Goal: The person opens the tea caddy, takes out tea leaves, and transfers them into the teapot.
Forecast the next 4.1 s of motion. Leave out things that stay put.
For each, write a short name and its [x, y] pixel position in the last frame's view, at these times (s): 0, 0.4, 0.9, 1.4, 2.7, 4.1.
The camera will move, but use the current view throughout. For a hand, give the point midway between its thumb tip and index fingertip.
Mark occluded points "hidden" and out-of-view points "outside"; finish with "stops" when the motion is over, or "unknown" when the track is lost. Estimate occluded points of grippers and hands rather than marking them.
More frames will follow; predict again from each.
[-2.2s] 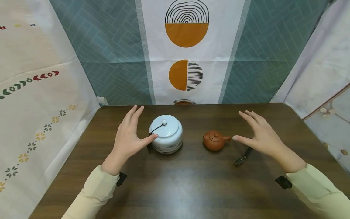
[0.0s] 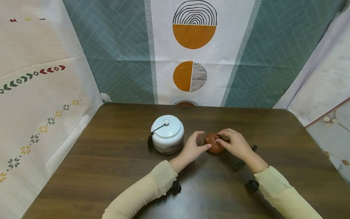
brown clay teapot lid: [215, 139] [216, 139] [216, 139] [218, 139] [221, 182] [217, 183]
right hand: [216, 138] [216, 138] [215, 137] [219, 138] [220, 182] [216, 170]

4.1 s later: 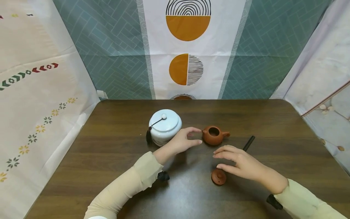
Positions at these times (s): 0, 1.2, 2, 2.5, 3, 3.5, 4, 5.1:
left hand: [200, 136] [162, 112] [165, 116] [166, 115] [166, 115] [165, 114] [165, 114] [162, 114]
right hand: [213, 163] [179, 121] [173, 123] stops

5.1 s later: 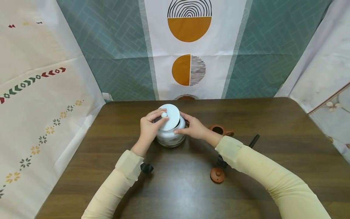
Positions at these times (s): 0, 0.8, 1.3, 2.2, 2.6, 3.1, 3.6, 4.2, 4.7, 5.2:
white tea caddy lid with tassel: [168, 117] [148, 120] [126, 126] [123, 133] [129, 135] [136, 137] [140, 136] [138, 138] stops
left hand: [165, 115] [145, 116] [122, 123] [120, 131] [127, 133] [134, 136] [136, 136] [136, 137] [134, 130] [140, 123]

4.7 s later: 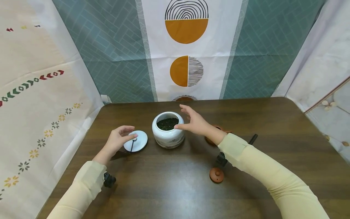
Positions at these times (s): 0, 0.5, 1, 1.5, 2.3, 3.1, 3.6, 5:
dark tea scoop: [253, 140] [253, 140] [253, 140] [253, 140] [253, 140] [241, 142] [242, 141] [243, 139]
left hand: [133, 132] [139, 124] [148, 122] [154, 123] [156, 125] stops
right hand: [176, 115] [192, 110] [211, 112] [228, 118] [248, 133] [249, 142] [248, 141] [247, 133]

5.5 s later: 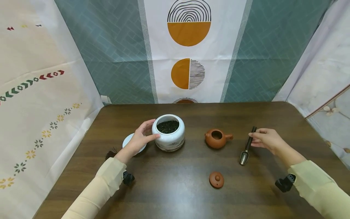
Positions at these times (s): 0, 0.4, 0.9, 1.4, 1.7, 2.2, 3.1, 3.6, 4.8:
dark tea scoop: [248, 147] [248, 141] [243, 135] [237, 127] [229, 123] [216, 115] [191, 109] [181, 112] [175, 116]
right hand: [249, 136] [251, 131] [249, 127] [245, 120] [239, 116] [225, 108] [198, 101] [184, 105] [174, 112]

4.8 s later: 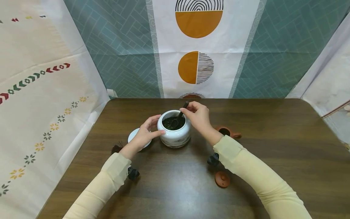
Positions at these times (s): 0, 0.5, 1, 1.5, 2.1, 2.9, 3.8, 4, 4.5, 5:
dark tea scoop: [181, 114] [181, 115] [181, 116] [183, 116] [186, 115] [191, 112] [212, 113] [217, 114] [234, 118] [243, 122]
scoopful of tea leaves: hidden hidden hidden [174, 126] [176, 124] [180, 120] [199, 120] [203, 120] [219, 123] [227, 127]
right hand: [180, 109] [179, 112] [180, 110] [185, 109] [189, 107] [198, 105] [221, 106] [227, 108] [244, 114] [253, 120]

